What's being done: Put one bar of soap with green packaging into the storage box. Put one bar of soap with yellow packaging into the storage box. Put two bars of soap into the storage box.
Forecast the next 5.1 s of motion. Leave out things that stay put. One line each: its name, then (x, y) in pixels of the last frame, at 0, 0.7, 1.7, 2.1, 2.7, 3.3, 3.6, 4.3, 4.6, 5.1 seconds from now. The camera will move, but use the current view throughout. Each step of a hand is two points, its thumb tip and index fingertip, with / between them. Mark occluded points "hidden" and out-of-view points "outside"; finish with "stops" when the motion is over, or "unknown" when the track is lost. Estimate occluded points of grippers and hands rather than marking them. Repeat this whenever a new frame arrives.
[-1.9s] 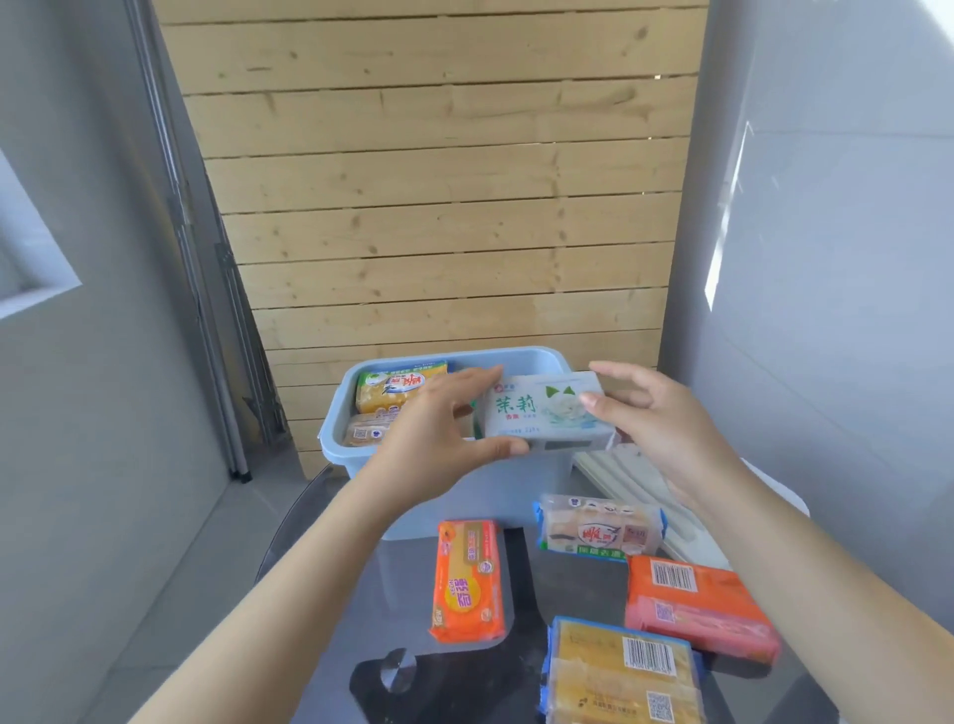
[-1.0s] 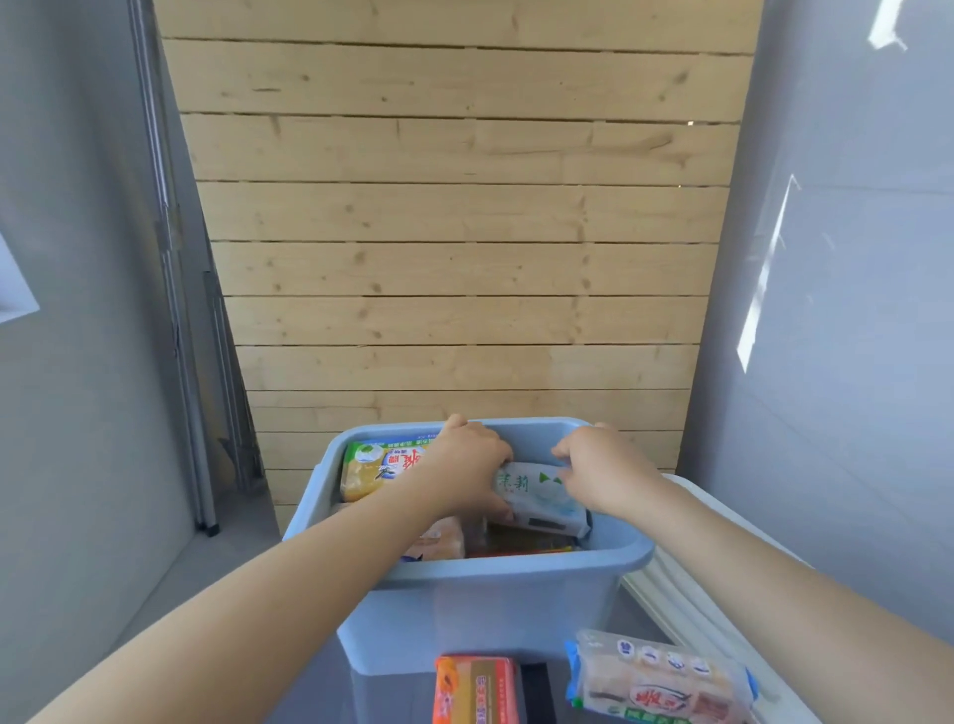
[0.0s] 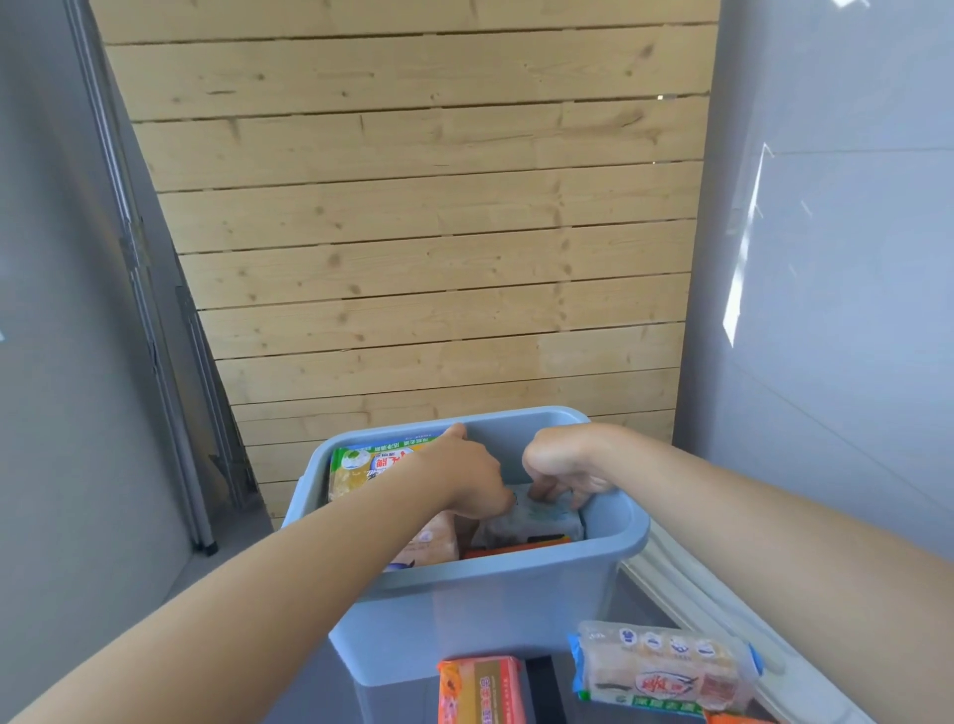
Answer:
white and green soap box: (528, 521) (546, 530) (546, 530) (546, 530) (546, 530) (546, 530) hidden hidden hidden hidden
yellow soap pack with blue edge: outside outside outside outside (546, 436) (537, 465) (538, 496) stops
orange soap bar with yellow label: (481, 696) (481, 696) (481, 696) (481, 696) (481, 696) (481, 696) (481, 696) (480, 715) (480, 723) (494, 658)
clear soap pack with blue-green trim: (665, 670) (665, 670) (665, 670) (665, 670) (665, 670) (665, 670) (665, 670) (645, 671) (626, 673) (732, 618)
left hand: (508, 480)/(470, 497) (553, 529)/(567, 502) outside (630, 704)/(622, 612) (553, 485)/(501, 423) (513, 508)/(486, 466) (492, 494)/(487, 476) (588, 718)/(527, 674) outside/(478, 656) outside/(531, 589)
right hand: (544, 471)/(536, 466) (637, 514)/(599, 502) outside (715, 658)/(677, 653) (576, 417)/(586, 434) (542, 450)/(559, 421) (548, 484)/(557, 479) (658, 662)/(651, 613) (645, 668)/(619, 621) (721, 573)/(728, 566)

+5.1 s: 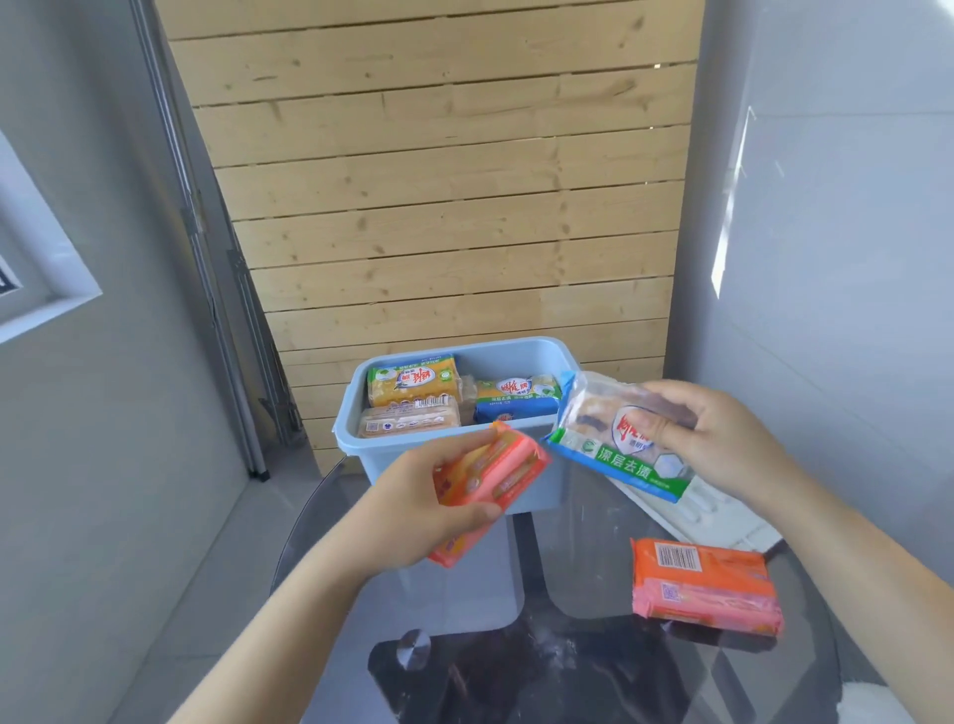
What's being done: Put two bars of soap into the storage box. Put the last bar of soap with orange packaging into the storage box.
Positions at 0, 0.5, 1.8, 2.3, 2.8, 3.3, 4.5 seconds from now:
orange soap bar with yellow label: (484, 490) (515, 387) hidden hidden hidden hidden hidden
clear soap pack with blue-green trim: (623, 437) (621, 359) (514, 397) (516, 414) (524, 407) (524, 407) hidden
orange and pink soap pack: (705, 587) (705, 587) (705, 587) (705, 587) (705, 587) (683, 580) (514, 392)
left hand: (499, 507)/(501, 422) (518, 411)/(544, 356) (491, 371)/(482, 384) (502, 406)/(492, 406) (527, 382)/(524, 381) (663, 586)/(660, 550) (503, 403)/(508, 372)
right hand: (623, 417)/(620, 405) (629, 327)/(629, 325) (495, 375)/(496, 381) (520, 406)/(509, 404) (562, 393)/(541, 389) (696, 632)/(660, 559) (516, 406)/(509, 374)

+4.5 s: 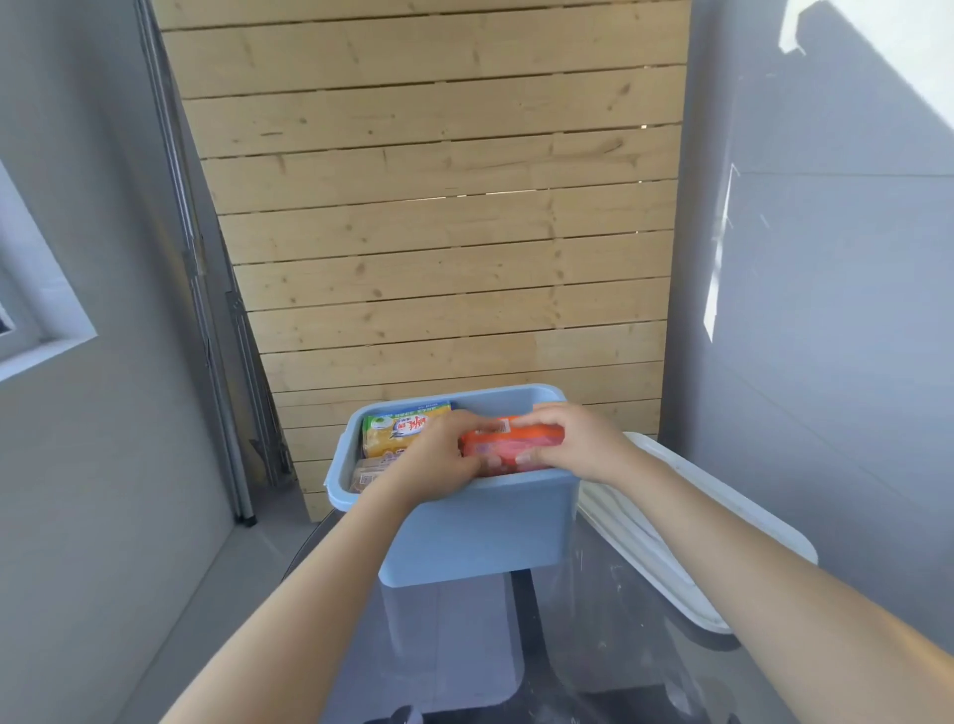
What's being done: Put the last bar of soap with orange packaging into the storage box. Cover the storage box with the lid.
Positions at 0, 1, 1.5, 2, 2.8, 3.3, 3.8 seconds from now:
orange and pink soap pack: (511, 445) (538, 461) (538, 461) (538, 461) hidden hidden hidden
white storage box lid: (690, 530) (690, 530) (797, 525) (655, 380) (463, 405) (462, 438) (465, 443)
left hand: (500, 456)/(505, 423) (618, 551)/(633, 542) (782, 501)/(793, 451) (729, 334)/(709, 298) (340, 389)/(325, 424) (350, 432)/(336, 474) (358, 430)/(331, 460)
right hand: (514, 459)/(506, 424) (689, 592)/(707, 632) (877, 517)/(875, 540) (853, 367)/(846, 368) (573, 363)/(570, 360) (557, 400)/(568, 384) (556, 408)/(570, 394)

